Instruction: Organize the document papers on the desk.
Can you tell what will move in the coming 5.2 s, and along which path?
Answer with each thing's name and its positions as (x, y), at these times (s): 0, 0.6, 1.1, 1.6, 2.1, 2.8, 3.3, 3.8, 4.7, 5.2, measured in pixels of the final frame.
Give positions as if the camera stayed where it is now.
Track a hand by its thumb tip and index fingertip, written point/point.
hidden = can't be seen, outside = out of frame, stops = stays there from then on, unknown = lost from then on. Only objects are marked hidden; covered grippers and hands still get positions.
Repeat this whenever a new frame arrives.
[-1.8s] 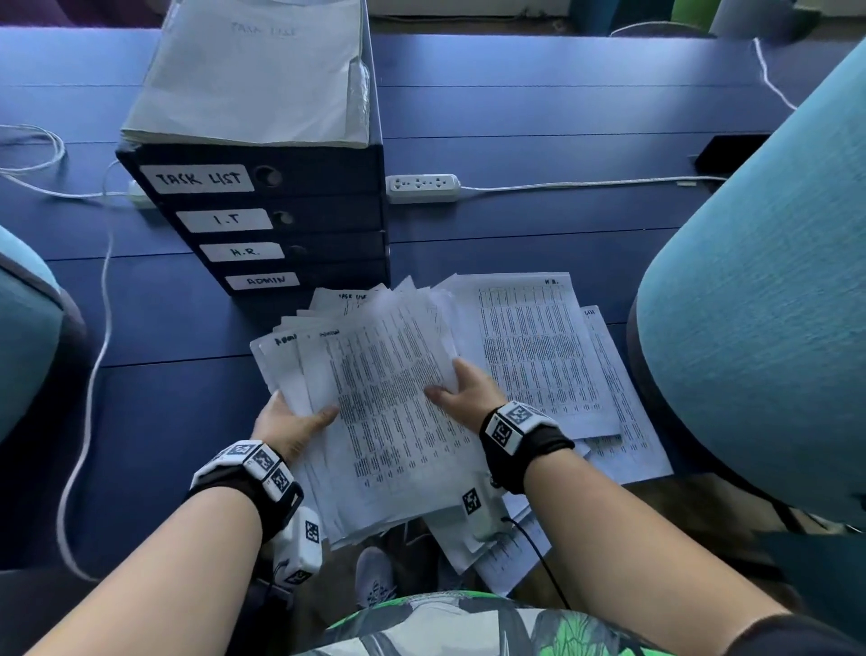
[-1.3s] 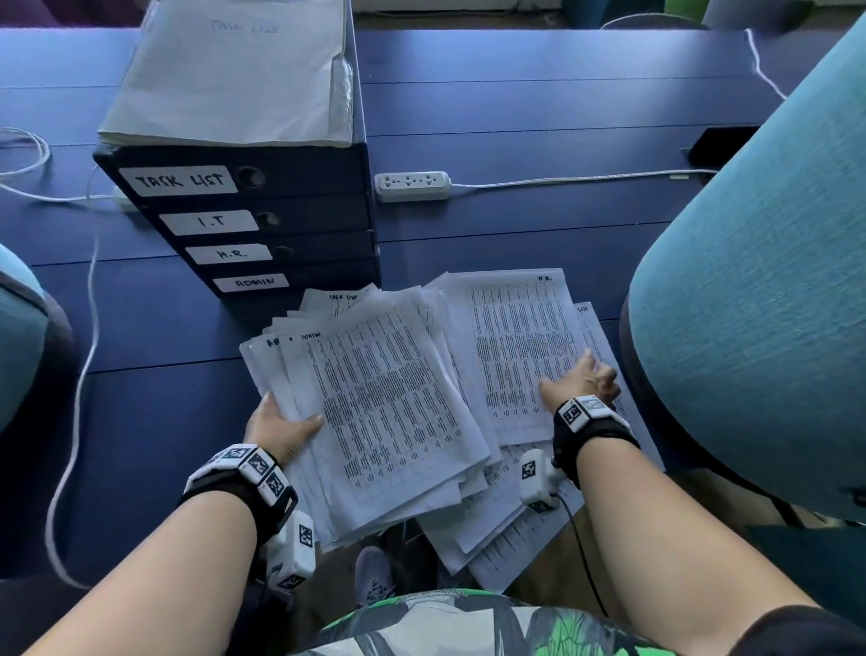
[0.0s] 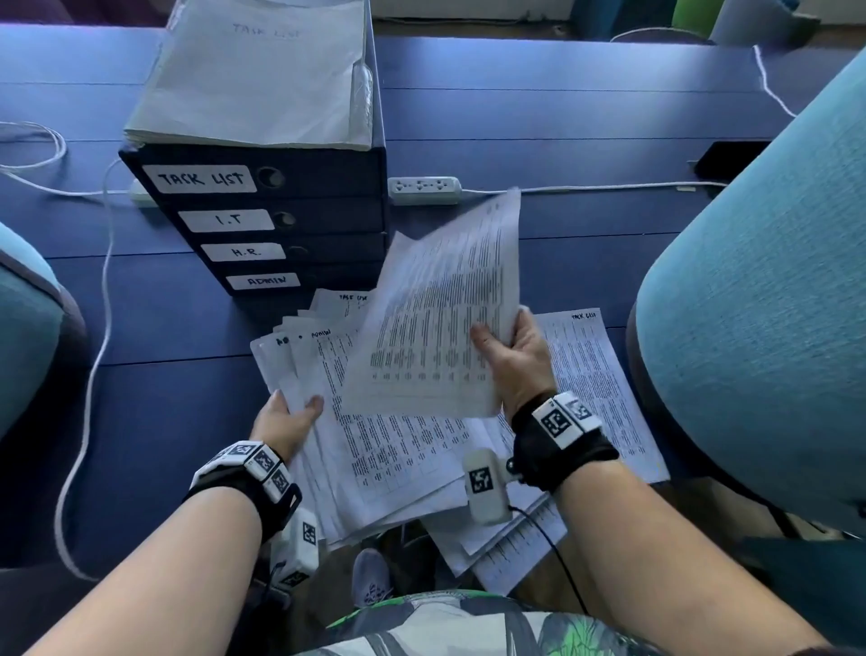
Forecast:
thick stack of printed papers: (372, 436) (358, 422) (365, 420) (368, 417) (375, 415) (359, 426) (376, 382) (366, 290) (361, 324) (369, 301)
printed sheets marked H.R.: (440, 314) (410, 393) (376, 407) (376, 407) (376, 406) hidden hidden hidden hidden hidden
bunch of H.R. and I.T. papers: (494, 521) (494, 521) (489, 404) (489, 354) (458, 195) (390, 406) (376, 389) hidden hidden hidden
left hand: (329, 389)/(304, 395) (322, 375)/(300, 381) (327, 410)/(309, 394) (328, 412)/(311, 391) (321, 414)/(311, 396) (311, 369)/(314, 384) (307, 393)/(301, 355) (301, 332)/(253, 285) (305, 320)/(290, 293) (285, 291)/(160, 228)
right hand: (472, 325)/(485, 315) (480, 421)/(473, 418) (504, 382)/(530, 351) (535, 347)/(539, 346) (539, 258)/(555, 269) (471, 385)/(472, 357) (446, 362)/(476, 326) (453, 318)/(473, 271) (448, 297)/(488, 201) (465, 254)/(474, 259)

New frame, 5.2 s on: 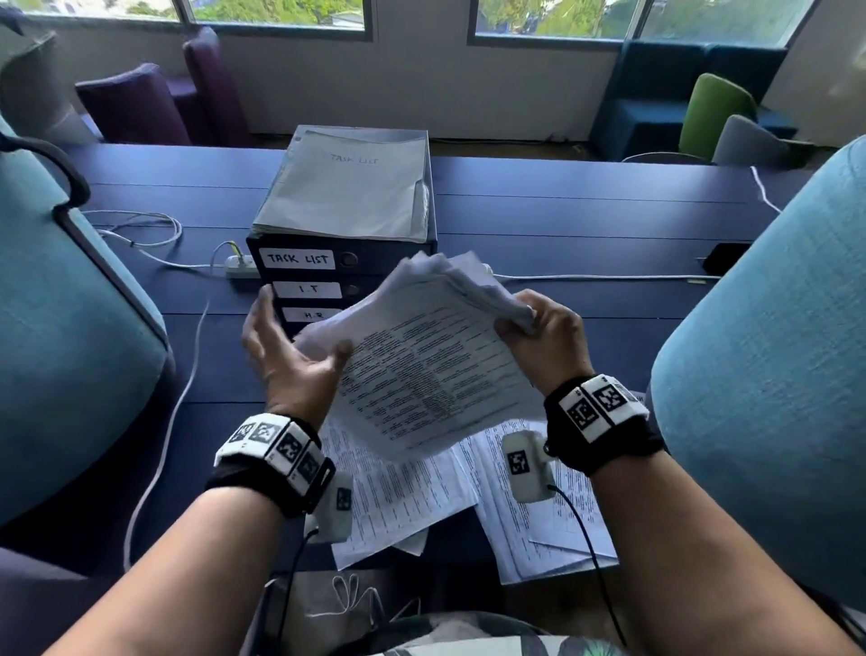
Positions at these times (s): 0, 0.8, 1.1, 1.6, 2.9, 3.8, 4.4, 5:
thick stack of printed papers: (419, 354) (415, 405) (408, 383) (408, 399) (383, 407) (413, 360) (398, 444) (394, 450)
small paper pile headed Task List: (541, 500) (541, 500) (541, 500) (541, 500) (541, 500) (541, 500) (586, 462) (564, 448)
left hand: (354, 343)/(274, 292) (353, 419)/(338, 396) (334, 390)/(324, 377) (339, 412)/(321, 391) (335, 410)/(319, 393) (361, 359)/(365, 353) (355, 461)/(340, 461) (354, 462)/(338, 461)
right hand: (498, 322)/(504, 325) (513, 412)/(524, 373) (513, 366)/(523, 346) (533, 347)/(532, 350) (449, 368)/(415, 334) (508, 334)/(489, 291) (492, 520)/(541, 453) (515, 499)/(501, 432)

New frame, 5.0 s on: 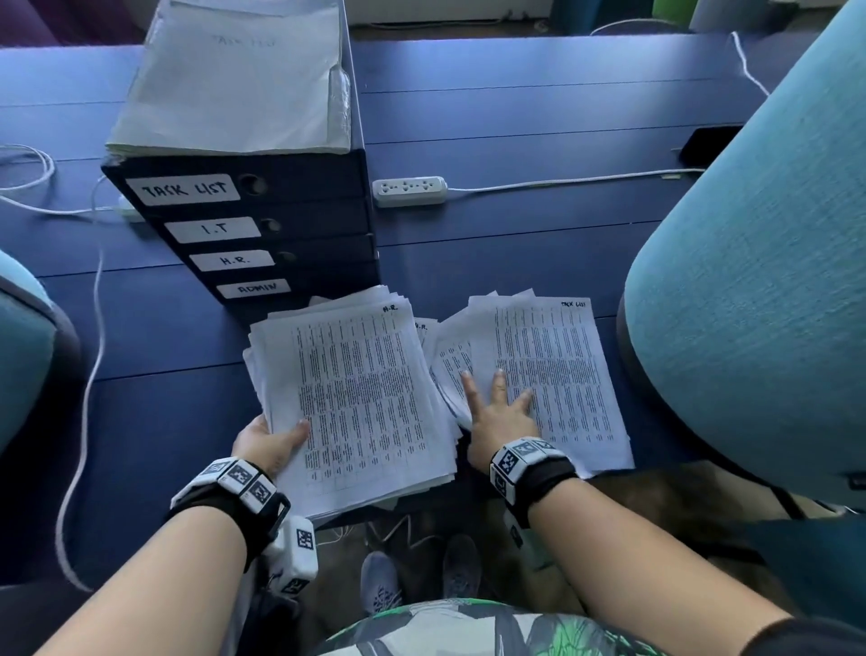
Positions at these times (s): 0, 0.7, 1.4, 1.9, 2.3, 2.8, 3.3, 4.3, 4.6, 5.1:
thick stack of printed papers: (355, 402) (324, 409) (344, 407) (348, 403) (286, 390) (312, 411) (290, 396) (320, 437) (353, 414) (327, 409)
small paper pile headed Task List: (534, 383) (424, 361) (382, 388) (343, 397) hidden hidden hidden hidden hidden hidden
thin set of H.R. sheets: (345, 475) (345, 475) (345, 475) (345, 475) (345, 475) (370, 355) (379, 379) (347, 369) (330, 407) (315, 406)
left hand: (310, 422)/(292, 422) (305, 422)/(295, 421) (306, 415)/(291, 417) (296, 400)/(286, 413) (232, 430)/(223, 406) (264, 443)/(255, 422) (240, 440)/(230, 414) (278, 406)/(282, 421) (295, 441)/(290, 419) (271, 447)/(261, 422)
right hand: (487, 437)/(468, 370) (368, 399)/(368, 359) (454, 393)/(472, 340) (424, 382)/(428, 376) (446, 370)/(449, 352) (415, 396)/(402, 394) (455, 375)/(448, 374) (460, 322)/(452, 318) (428, 376)/(421, 357) (453, 377)/(452, 371)

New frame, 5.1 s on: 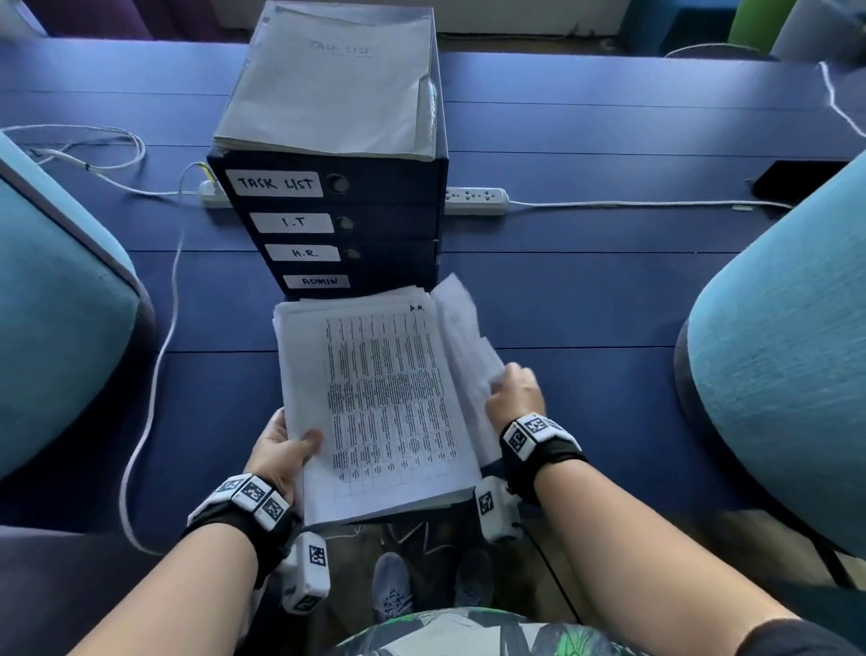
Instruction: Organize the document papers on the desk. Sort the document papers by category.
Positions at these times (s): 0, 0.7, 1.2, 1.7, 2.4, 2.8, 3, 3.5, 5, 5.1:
thick stack of printed papers: (376, 406) (411, 437) (429, 415) (436, 394) (451, 303) (458, 321) (479, 372) (509, 430) (530, 410) (528, 410)
thin set of H.R. sheets: (382, 403) (423, 450) hidden hidden hidden hidden hidden hidden (586, 416) (570, 414)
creased Task List sheet: (467, 358) (473, 321) (440, 398) (442, 388) (454, 319) (461, 329) (485, 376) (540, 430) (344, 399) (342, 394)
left hand: (321, 436)/(314, 410) (366, 384)/(365, 403) (358, 400)/(371, 411) (368, 409)/(364, 372) (393, 328)/(373, 286) (385, 323)/(381, 300) (426, 359)/(413, 338) (456, 411)/(438, 394) (369, 420)/(362, 394) (384, 430)/(374, 393)
right hand: (503, 390)/(501, 384) (558, 340)/(558, 329) (517, 416)/(512, 410) (499, 398)/(522, 378) (534, 324)/(542, 300) (547, 325)/(546, 307) (570, 355)/(562, 333) (614, 403)/(607, 402) (450, 448)/(446, 400) (442, 462)/(438, 411)

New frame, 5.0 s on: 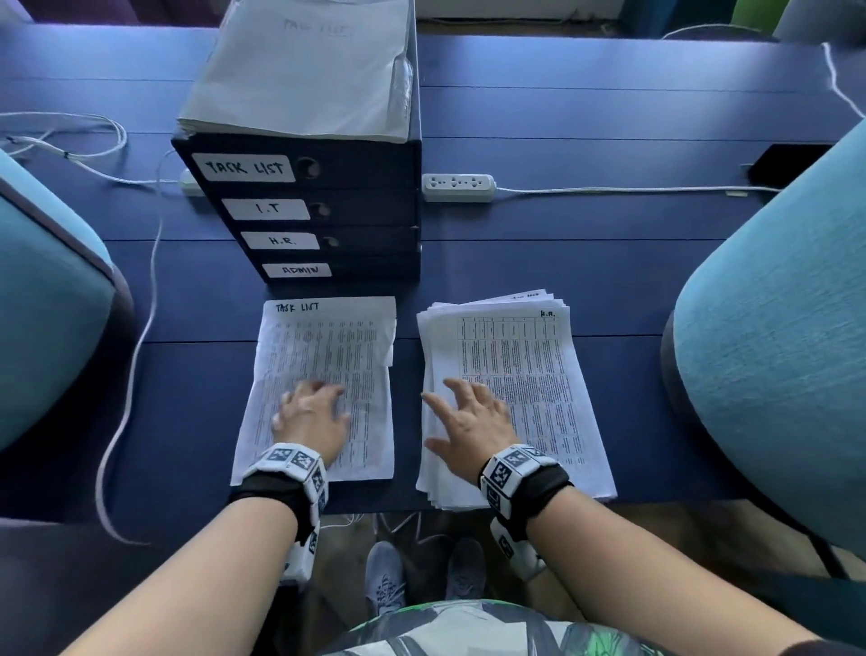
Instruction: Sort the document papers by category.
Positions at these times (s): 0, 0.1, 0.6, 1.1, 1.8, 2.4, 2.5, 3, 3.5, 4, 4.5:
thick stack of printed papers: (511, 399) (508, 399) (526, 388) (526, 391) (534, 385) (528, 374) stops
thin set of H.R. sheets: (514, 399) (513, 399) (533, 388) (535, 391) (523, 390) (507, 402) (502, 404) (542, 422) (536, 420) (531, 419) (525, 417)
creased Task List sheet: (322, 388) (321, 383) (274, 371) (278, 369) (265, 373) stops
left hand: (347, 410)/(342, 384) (363, 419)/(354, 382) (309, 408)/(313, 379) (326, 401)/(335, 369) (460, 355)/(451, 348) (430, 355)/(431, 358) (427, 359)/(431, 361) (459, 349)/(443, 338) (426, 350)/(426, 330) (439, 353)/(422, 335) (434, 351)/(438, 349)
right hand: (429, 438)/(426, 390) (420, 452)/(417, 401) (445, 441)/(438, 391) (474, 397)/(476, 364) (542, 397)/(530, 361) (563, 357)/(569, 327) (559, 352)/(571, 324) (582, 353)/(592, 359) (591, 362)/(581, 352) (579, 344)/(574, 340) (570, 337)/(570, 336)

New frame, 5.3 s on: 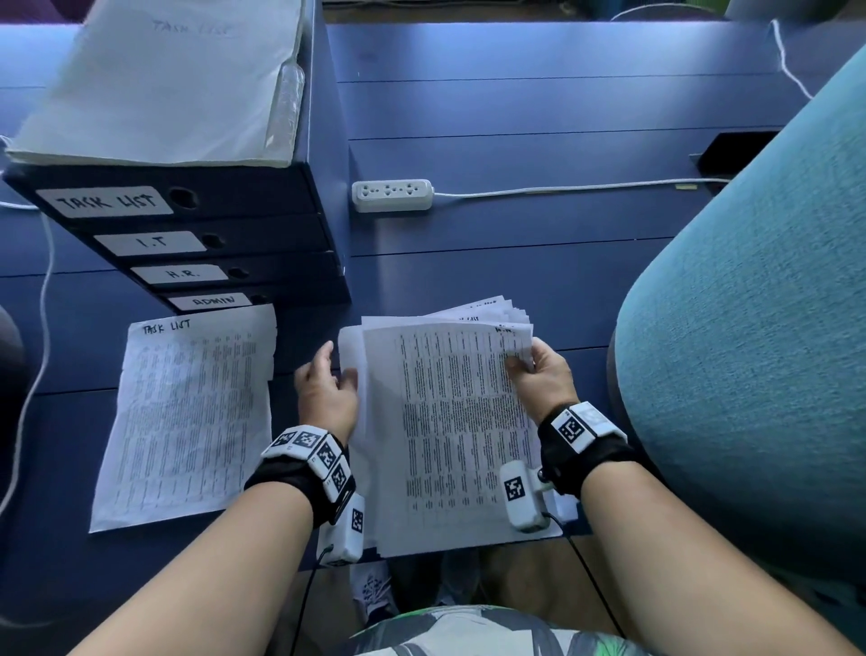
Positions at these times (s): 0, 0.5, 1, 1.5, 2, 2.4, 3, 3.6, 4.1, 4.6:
thin set of H.R. sheets: (453, 430) (342, 394) (304, 414) (275, 412) (271, 411) (287, 407) (276, 401) stops
creased Task List sheet: (189, 413) (189, 413) (155, 419) (127, 421) (117, 423) stops
smooth Task List sheet: hidden (451, 415) (451, 415) (451, 415) (451, 415) (451, 415) (451, 415) (452, 454) (479, 474) (473, 464)
left hand: (351, 368)/(331, 344) (276, 385)/(254, 362) (181, 464)/(187, 413) (163, 460)/(166, 413) (153, 452)/(167, 403) (244, 415)/(249, 390) (382, 390)/(364, 377) (366, 418)/(370, 423) (394, 383)/(369, 365) (370, 381)/(356, 377)
right hand: (505, 360)/(499, 354) (399, 391)/(413, 343) (384, 419)/(379, 376) (352, 419)/(353, 366) (348, 423)/(359, 355) (380, 397)/(371, 368) (496, 410)/(482, 401) (508, 379)/(516, 363) (513, 385)/(519, 378) (526, 378)/(525, 379)

